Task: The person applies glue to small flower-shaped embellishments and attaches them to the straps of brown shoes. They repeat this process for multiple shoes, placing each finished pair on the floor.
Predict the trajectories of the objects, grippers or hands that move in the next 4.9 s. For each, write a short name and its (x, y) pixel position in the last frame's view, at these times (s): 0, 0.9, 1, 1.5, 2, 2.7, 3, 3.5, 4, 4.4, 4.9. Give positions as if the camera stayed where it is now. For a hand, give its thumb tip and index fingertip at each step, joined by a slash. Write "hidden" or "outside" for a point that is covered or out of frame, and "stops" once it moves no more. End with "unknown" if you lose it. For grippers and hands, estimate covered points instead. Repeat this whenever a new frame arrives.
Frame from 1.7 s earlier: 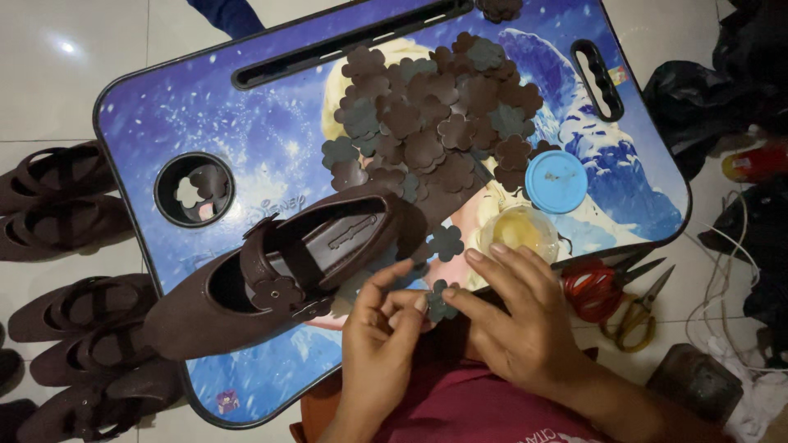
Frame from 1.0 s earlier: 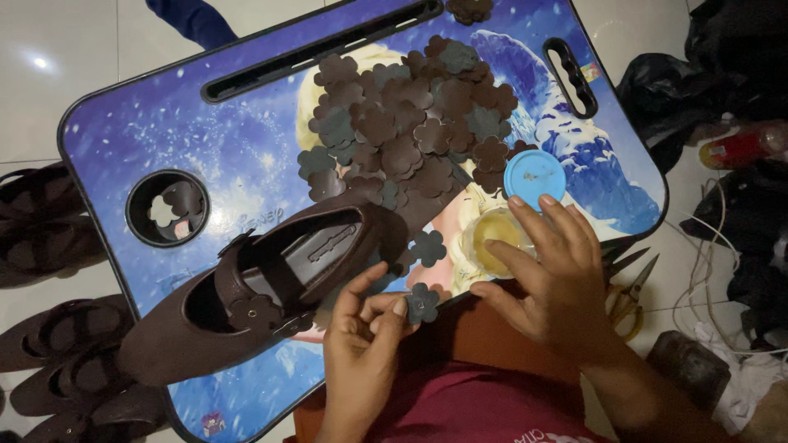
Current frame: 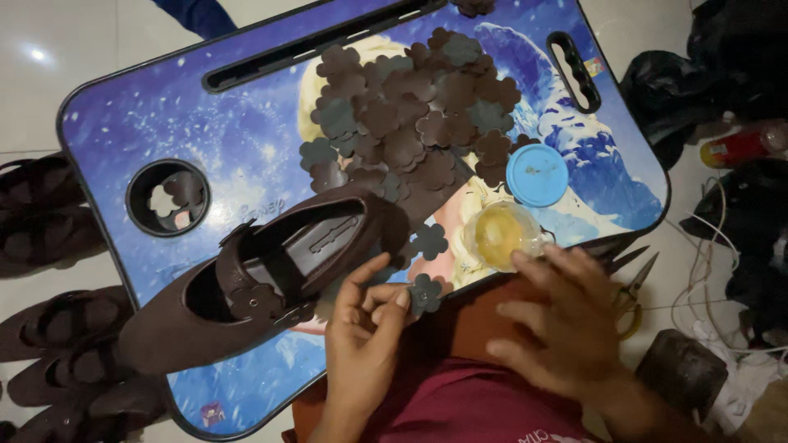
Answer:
brown strap shoe with flowers: (252, 283) (252, 283) (252, 283) (252, 283) (252, 283) (277, 298) (287, 320) (289, 322) (289, 320) (284, 317) (280, 285)
flower embellishment with eyelet: (426, 293) (429, 295) (428, 298) (431, 308) (400, 339) (371, 342) (350, 349) (340, 347) (335, 341) (330, 336) (299, 310)
left hand: (402, 297)/(387, 260) (407, 296)/(389, 256) (409, 297)/(391, 257) (406, 307)/(394, 266) (356, 372)/(364, 354) (263, 295)/(221, 251) (311, 346)/(272, 295) (316, 353)/(270, 298) (328, 350)/(267, 292) (311, 343)/(261, 278) (265, 260)/(252, 215)
right hand: (489, 343)/(505, 305) (464, 321)/(434, 300) (465, 316)/(435, 289) (474, 310)/(460, 291) (428, 330)/(420, 280) (402, 338)/(376, 257) (382, 339)/(343, 261) (365, 337)/(333, 256) (359, 337)/(331, 256) (356, 329)/(329, 252) (346, 315)/(323, 234)

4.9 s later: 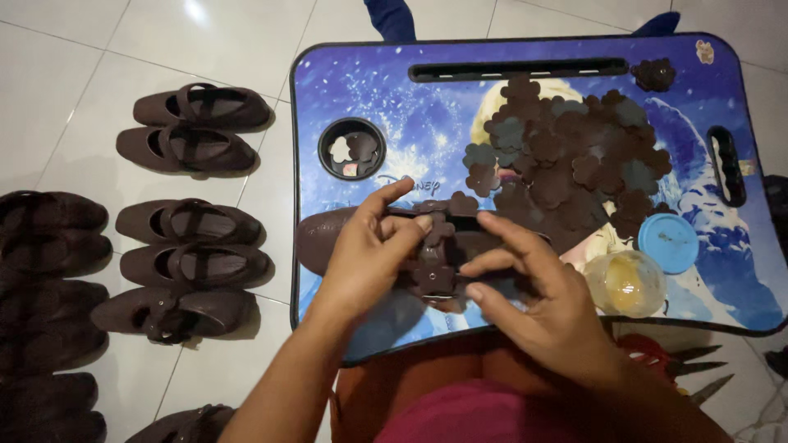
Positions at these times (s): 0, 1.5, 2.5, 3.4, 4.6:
brown strap shoe with flowers: (425, 249) (432, 225) (440, 223) (451, 223) (176, 361)
left hand: (425, 223)/(411, 186) (439, 247)/(414, 185) (448, 257)/(396, 173) (445, 237)/(406, 171) (84, 376)/(65, 376)
right hand: (477, 295)/(488, 218) (438, 230)/(450, 163) (462, 207)/(436, 126) (448, 290)/(486, 197) (428, 294)/(451, 243)

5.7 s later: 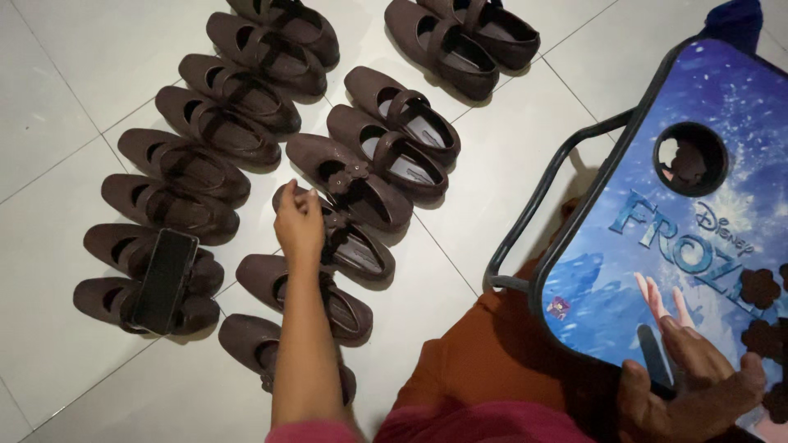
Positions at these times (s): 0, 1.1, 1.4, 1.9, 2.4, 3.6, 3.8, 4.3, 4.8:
brown strap shoe: (388, 151) (388, 151) (388, 151) (442, 158) (445, 160) (637, 277) (667, 285) (696, 290) (689, 267)
brown strap shoe with flowers: (348, 181) (511, 144) stops
left hand: (314, 184)/(293, 171) (461, 129)/(467, 118) (466, 160)/(462, 125) (484, 181)/(479, 161) (514, 201)/(510, 185) outside outside outside (784, 328)/outside
right hand: (630, 353)/(745, 350) (628, 349)/(664, 303) (622, 337)/(659, 286) (630, 340)/(714, 318) (641, 356)/(765, 355) outside outside outside outside

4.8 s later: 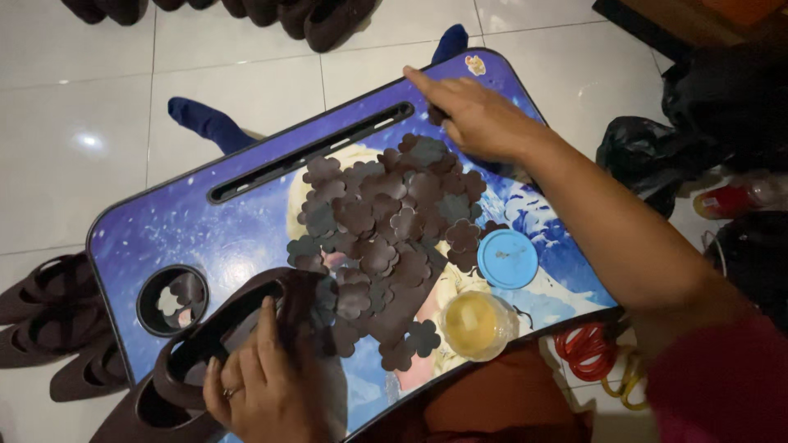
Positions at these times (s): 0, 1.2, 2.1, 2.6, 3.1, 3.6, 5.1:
brown strap shoe: (215, 363) (197, 383) stops
flower embellishment with eyelet: hidden hidden (396, 333) (425, 362) (425, 365) (419, 373) (359, 410)
brown flower embellishment: (437, 114) hidden (384, 300) stops
left hand: (299, 326)/(265, 304) (410, 301)/(396, 276) (379, 339)/(371, 303) (414, 375)/(382, 311) (413, 384)/(372, 316) (402, 382)/(363, 319) (338, 411)/(309, 356)
right hand: (453, 122)/(410, 69) (463, 382)/(470, 327) (473, 395)/(493, 366) (459, 392)/(433, 368) (467, 393)/(436, 379) (462, 406)/(431, 392) (450, 383)/(456, 355)

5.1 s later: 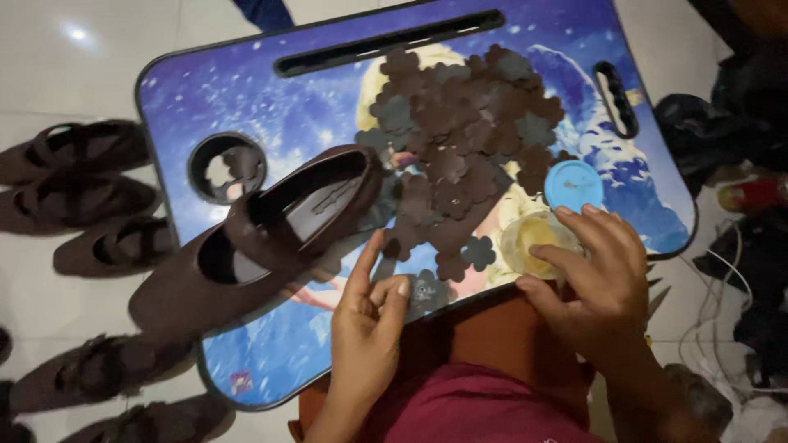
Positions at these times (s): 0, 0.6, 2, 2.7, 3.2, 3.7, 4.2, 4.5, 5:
brown strap shoe: (259, 244) (259, 244) (259, 244) (284, 243) (300, 269) (300, 274) (296, 275) (297, 274) (305, 277)
flower embellishment with eyelet: (425, 292) (429, 288) (422, 304) (340, 295) (336, 288) (348, 288) (344, 292) (338, 294) (338, 302)
left hand: (405, 289)/(378, 237) (409, 286)/(384, 237) (405, 297)/(385, 237) (310, 281)/(282, 270) (322, 313)/(304, 287) (323, 316)/(307, 292) (342, 337)/(318, 292) (334, 314)/(316, 293) (333, 309)/(312, 312)
right hand: (520, 279)/(539, 248) (534, 299)/(556, 270) (441, 296)/(438, 278) (367, 292)/(349, 205) (359, 290)/(343, 197) (369, 295)/(368, 210) (364, 297)/(362, 218) (363, 298)/(360, 216) (363, 311)/(356, 226)

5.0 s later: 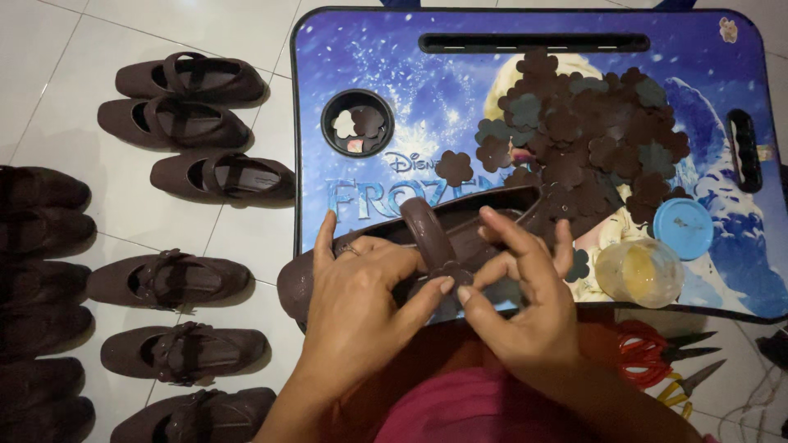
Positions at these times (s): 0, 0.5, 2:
brown strap shoe: (411, 250) (418, 274) (433, 266)
flower embellishment with eyelet: (448, 281) (452, 319) hidden
brown flower embellishment: (564, 204) (564, 204) (598, 198)
left hand: (444, 285)/(419, 284) (456, 330)/(419, 314) (478, 298)/(448, 276)
right hand: (464, 297)/(487, 213) (597, 327)/(666, 254) (598, 218)/(604, 135)

